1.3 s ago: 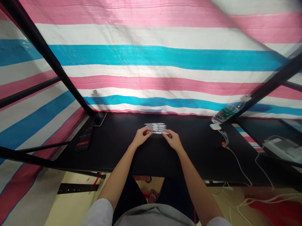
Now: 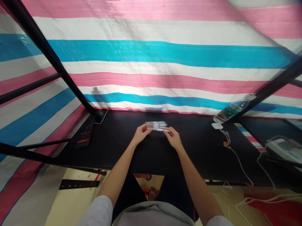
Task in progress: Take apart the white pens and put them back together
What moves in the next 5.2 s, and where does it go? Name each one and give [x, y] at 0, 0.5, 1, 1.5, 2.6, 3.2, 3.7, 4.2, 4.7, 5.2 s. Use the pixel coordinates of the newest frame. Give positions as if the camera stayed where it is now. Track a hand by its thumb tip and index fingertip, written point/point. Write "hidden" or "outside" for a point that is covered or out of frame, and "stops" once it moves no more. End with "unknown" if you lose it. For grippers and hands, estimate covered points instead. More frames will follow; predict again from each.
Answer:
white pen: [158, 129] [158, 129] [158, 129] [158, 129] [158, 130] [158, 131] [160, 134] [164, 133] [163, 131] [161, 140]
thin pen ink refill: hidden hidden hidden hidden hidden hidden hidden [160, 128] [160, 127] [155, 132]
left hand: [152, 129]/[152, 128] [152, 129]/[152, 129] [152, 130]/[152, 128] [152, 129]/[152, 128] [152, 130]/[152, 130] [151, 127]/[150, 128] [152, 129]/[152, 128] [145, 123]/[146, 124] [149, 126]/[148, 127] [155, 131]/[154, 132]
right hand: [164, 131]/[162, 129] [164, 131]/[162, 129] [164, 131]/[162, 129] [163, 131]/[162, 129] [163, 132]/[162, 130] [162, 134]/[158, 130] [159, 134]/[156, 132] [163, 132]/[158, 128] [162, 131]/[160, 127] [158, 136]/[155, 132]

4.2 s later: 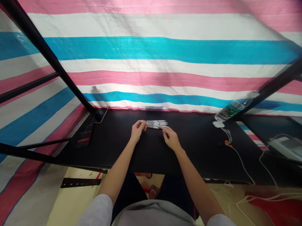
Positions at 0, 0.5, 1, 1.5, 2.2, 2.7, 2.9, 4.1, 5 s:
white pen: [164, 132] [164, 130] [161, 139] [165, 134] [173, 132] [172, 130] [172, 129] [170, 130] [173, 129]
thin pen ink refill: [160, 127] [160, 125] [155, 131] [147, 125] [147, 127] [147, 128] [147, 128] [154, 133] [154, 132]
left hand: [145, 122]/[146, 123] [149, 125]/[148, 126] [155, 130]/[155, 131] [145, 121]/[144, 124] [148, 123]/[148, 124] [149, 124]/[149, 125] [149, 124]/[149, 126] [157, 132]/[159, 135] [156, 131]/[158, 133]
right hand: [164, 131]/[159, 127] [162, 130]/[161, 126] [158, 135]/[155, 131] [163, 129]/[161, 127] [172, 125]/[171, 123] [172, 126]/[171, 124] [171, 127]/[171, 125] [163, 129]/[163, 129] [167, 127]/[167, 127]

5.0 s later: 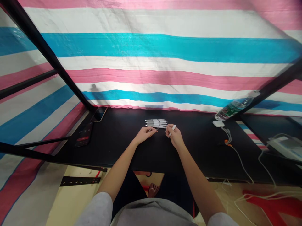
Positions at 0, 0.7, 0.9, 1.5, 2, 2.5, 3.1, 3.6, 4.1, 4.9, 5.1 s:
white pen: [173, 128] [170, 129] [170, 129] [166, 131] [167, 131] [166, 129] [161, 132] stops
thin pen ink refill: [154, 131] [154, 131] [154, 131] [155, 131] [153, 129] [149, 124] [150, 124] [155, 128] hidden hidden hidden
left hand: [156, 130]/[157, 132] [158, 133]/[158, 133] [158, 132]/[158, 133] [158, 133]/[158, 133] [156, 130]/[157, 132] [148, 121]/[150, 122] [149, 123]/[151, 123] [155, 129]/[155, 132] stops
right hand: [167, 126]/[167, 126] [163, 128]/[163, 128] [164, 128]/[163, 128] [160, 131]/[159, 131] [161, 130]/[161, 129] [164, 128]/[162, 128] [160, 132]/[158, 130] stops

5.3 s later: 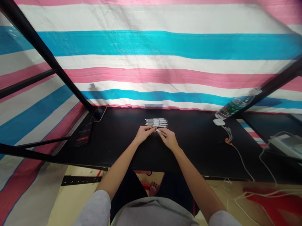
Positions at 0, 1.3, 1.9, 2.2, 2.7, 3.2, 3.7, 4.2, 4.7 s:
white pen: [160, 131] [165, 130] [166, 130] [166, 130] [166, 130] [167, 130] [164, 130] [160, 130] [158, 130]
left hand: [155, 128]/[156, 132] [147, 120]/[153, 121] [150, 123]/[149, 124] [149, 123]/[147, 125] [151, 124]/[150, 122] [149, 123]/[150, 123] [150, 124]/[150, 123] [153, 126]/[153, 125] [155, 129]/[155, 127]
right hand: [159, 132]/[157, 131] [163, 128]/[160, 127] [165, 128]/[161, 127] [165, 128]/[161, 127] [165, 128]/[161, 127] [165, 128]/[162, 127] [163, 129]/[159, 129] [161, 131]/[158, 130] [161, 131]/[159, 132]

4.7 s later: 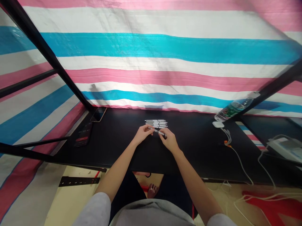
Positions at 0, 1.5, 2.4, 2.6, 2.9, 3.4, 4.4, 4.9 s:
right hand: [160, 133]/[158, 133] [160, 133]/[158, 133] [160, 133]/[159, 132] [160, 133]/[159, 134] [160, 133]/[160, 134] [160, 133]/[160, 132] [162, 130]/[161, 130] [164, 129]/[164, 129]

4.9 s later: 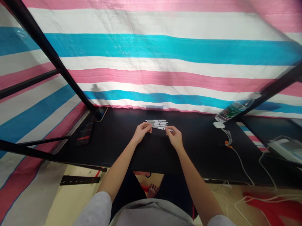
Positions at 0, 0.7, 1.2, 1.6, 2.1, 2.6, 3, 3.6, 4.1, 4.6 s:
white pen: [160, 128] [161, 129] [164, 128] [173, 130] [176, 132] [175, 132] [169, 131] [158, 133] stops
left hand: [152, 126]/[151, 126] [152, 125]/[151, 128] [153, 127]/[152, 129] [151, 124]/[153, 127] [150, 123]/[152, 127] [149, 122]/[152, 127] [160, 138]/[161, 133] [150, 134]/[151, 134] [150, 135]/[151, 135] [153, 135]/[153, 134]
right hand: [165, 129]/[165, 129] [166, 128]/[166, 129] [170, 126]/[168, 125] [182, 124]/[179, 126] [190, 125]/[185, 132] [190, 125]/[185, 132] [180, 122]/[174, 127] [166, 130]/[165, 130] [160, 133]/[161, 135] [162, 132]/[161, 134]

